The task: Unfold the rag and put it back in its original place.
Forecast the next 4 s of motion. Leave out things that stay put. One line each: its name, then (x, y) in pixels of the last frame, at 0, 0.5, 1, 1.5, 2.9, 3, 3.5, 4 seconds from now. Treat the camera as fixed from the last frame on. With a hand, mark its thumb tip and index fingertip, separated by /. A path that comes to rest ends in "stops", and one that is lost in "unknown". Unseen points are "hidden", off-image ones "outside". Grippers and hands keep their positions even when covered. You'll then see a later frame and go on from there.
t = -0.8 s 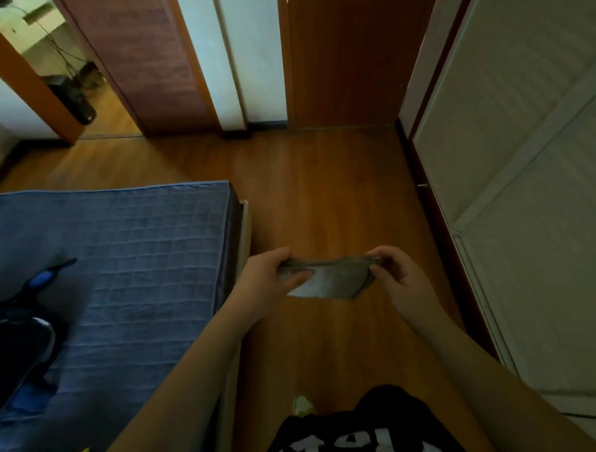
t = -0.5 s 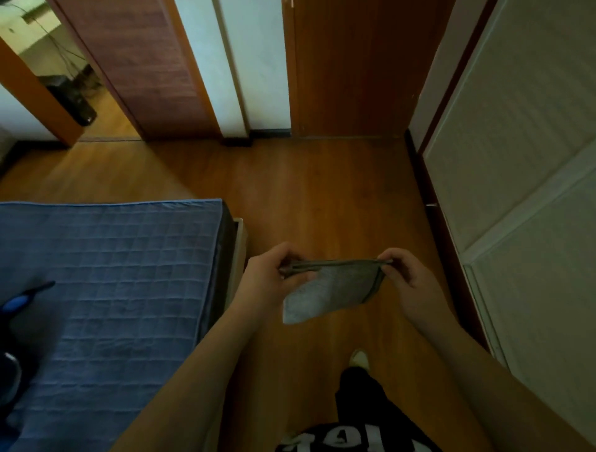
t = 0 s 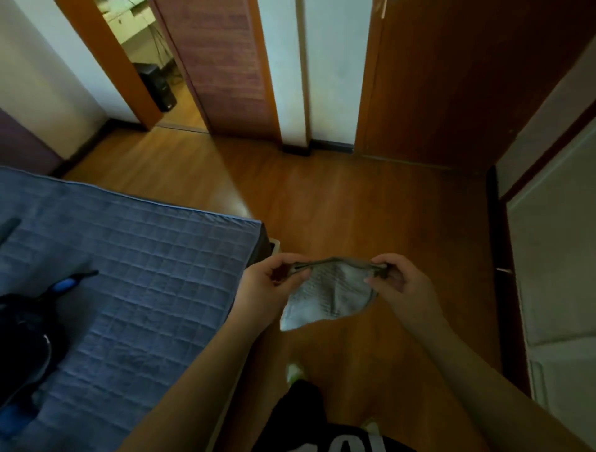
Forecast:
gray rag: (329, 291) (281, 173) (303, 113) (264, 73) (164, 41) (151, 46) (109, 34) (83, 26)
left hand: (305, 273)/(307, 262) (257, 170)/(255, 163) (286, 111)/(279, 106) (246, 80)/(240, 70) (141, 42)/(148, 45) (128, 48)/(133, 55) (95, 29)/(93, 34) (67, 30)/(67, 30)
right hand: (367, 276)/(370, 264) (315, 169)/(312, 162) (330, 110)/(324, 107) (281, 60)/(276, 55) (155, 19)/(154, 28) (143, 25)/(141, 31) (114, 25)/(110, 24) (80, 10)/(83, 19)

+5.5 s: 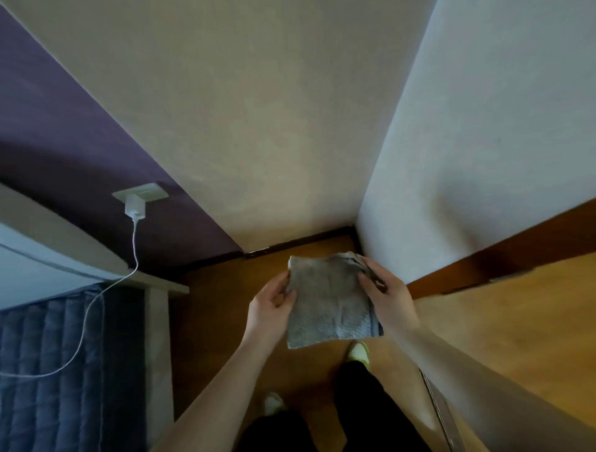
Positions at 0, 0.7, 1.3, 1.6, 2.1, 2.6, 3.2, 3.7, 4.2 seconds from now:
gray rag: (332, 300) (313, 279) (329, 275) (332, 276) (330, 269) (335, 258) (338, 250) stops
left hand: (295, 288)/(290, 269) (294, 270)/(296, 256) (317, 274)/(315, 259) (320, 277)/(321, 263) (324, 277)/(325, 265) (331, 271)/(331, 257) (330, 261)/(330, 245) (334, 270)/(333, 252) (334, 266)/(335, 256)
right hand: (359, 273)/(356, 256) (333, 278)/(337, 263) (344, 271)/(345, 261) (346, 271)/(346, 263) (334, 274)/(336, 265) (334, 262)/(337, 252) (338, 262)/(342, 249) (343, 270)/(349, 258) (344, 264)/(348, 257)

